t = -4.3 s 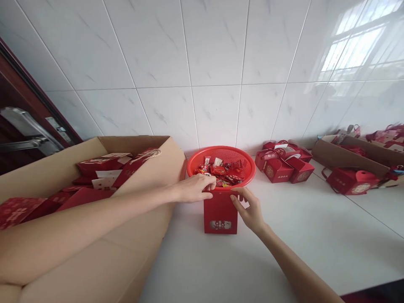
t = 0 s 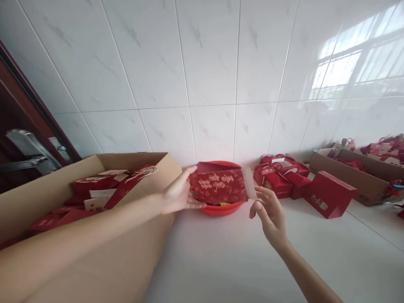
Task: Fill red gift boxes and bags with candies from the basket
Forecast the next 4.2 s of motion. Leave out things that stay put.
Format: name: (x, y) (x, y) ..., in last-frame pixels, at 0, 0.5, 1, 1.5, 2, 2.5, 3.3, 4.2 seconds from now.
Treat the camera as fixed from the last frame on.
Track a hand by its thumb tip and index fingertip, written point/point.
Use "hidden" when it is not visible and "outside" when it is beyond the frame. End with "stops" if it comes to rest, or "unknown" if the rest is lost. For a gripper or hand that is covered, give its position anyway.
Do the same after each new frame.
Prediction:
red gift bag with gold characters: (220, 184) (225, 225) (216, 236) (218, 240) (220, 241) (220, 240) (219, 240) (220, 235)
left hand: (199, 165)/(212, 183) (208, 189)/(209, 181) (218, 220)/(213, 231) (213, 232)/(216, 229) (214, 234)/(215, 231) (214, 235)/(217, 234) (214, 233)/(217, 235) (210, 191)/(207, 180)
right hand: (255, 201)/(252, 192) (247, 208)/(248, 222) (233, 222)/(229, 230) (240, 215)/(231, 221) (240, 217)/(234, 218) (239, 182)/(235, 183) (231, 190)/(231, 186) (218, 179)/(218, 180)

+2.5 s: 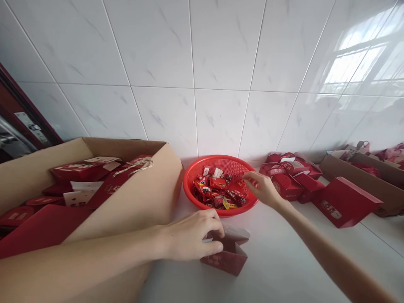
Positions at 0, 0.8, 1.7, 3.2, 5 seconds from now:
left hand: (220, 247)/(223, 245) (221, 246)/(223, 246) (217, 194)/(212, 179) (219, 186)/(222, 191) (218, 186)/(207, 198)
right hand: (246, 181)/(242, 182) (234, 187)/(234, 182) (227, 180)/(226, 181) (218, 196)/(214, 179) (217, 196)/(214, 193)

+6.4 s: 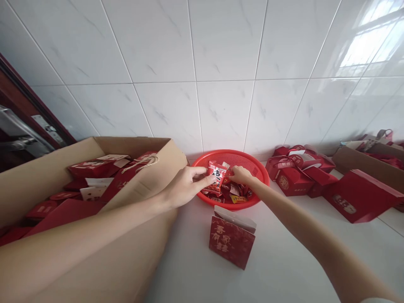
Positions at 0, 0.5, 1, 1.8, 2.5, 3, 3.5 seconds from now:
left hand: (219, 178)/(217, 185) (218, 179)/(216, 187) (220, 179)/(218, 186) (218, 180)/(212, 191) (218, 179)/(211, 192) (213, 176)/(211, 165) (213, 174)/(215, 166)
right hand: (229, 177)/(231, 178) (234, 200)/(232, 191) (235, 178)/(237, 183) (236, 182)/(232, 182) (237, 190)/(230, 188) (232, 171)/(224, 169) (221, 170)/(226, 177)

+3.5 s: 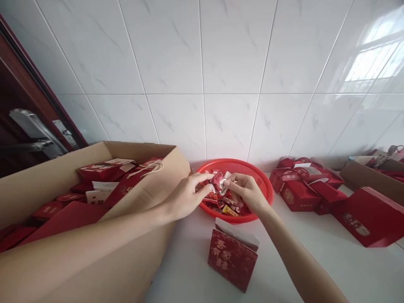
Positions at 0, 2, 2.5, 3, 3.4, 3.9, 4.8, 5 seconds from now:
left hand: (216, 184)/(218, 176) (215, 172)/(218, 175) (215, 172)/(218, 176) (216, 172)/(218, 178) stops
right hand: (225, 181)/(229, 188) (220, 199)/(210, 192) (213, 203)/(206, 193) (215, 192)/(212, 188) (232, 176)/(240, 181) (228, 179)/(243, 184) (235, 192)/(233, 192) (236, 181)/(232, 182)

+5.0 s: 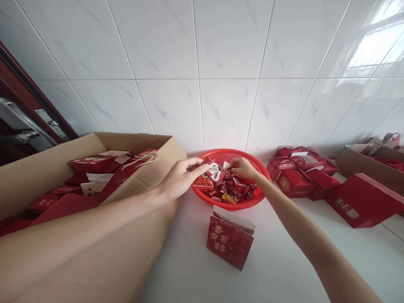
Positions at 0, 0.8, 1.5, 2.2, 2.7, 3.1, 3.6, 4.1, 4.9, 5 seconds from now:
right hand: (233, 171)/(229, 172) (237, 175)/(231, 179) (232, 179)/(226, 176) (221, 180)/(218, 180) (214, 188)/(207, 184) unknown

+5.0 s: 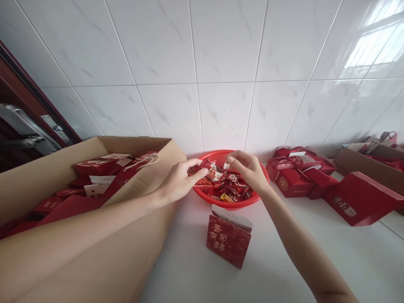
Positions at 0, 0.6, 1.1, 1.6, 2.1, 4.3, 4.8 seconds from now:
right hand: (227, 159)/(225, 163) (214, 199)/(215, 198) (214, 188)/(214, 187) (215, 181)/(217, 179) (219, 171)/(227, 167) (218, 180)/(219, 177) (219, 179)/(219, 176)

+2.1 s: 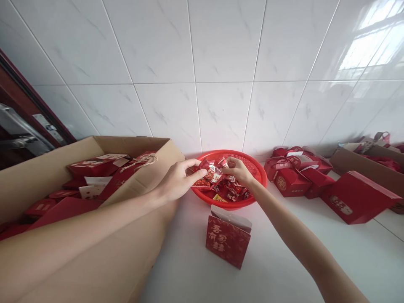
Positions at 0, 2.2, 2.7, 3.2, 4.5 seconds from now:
right hand: (219, 171)/(226, 167) (217, 180)/(218, 177) (218, 179)/(218, 176) (216, 174)/(219, 176) (218, 184)/(215, 172)

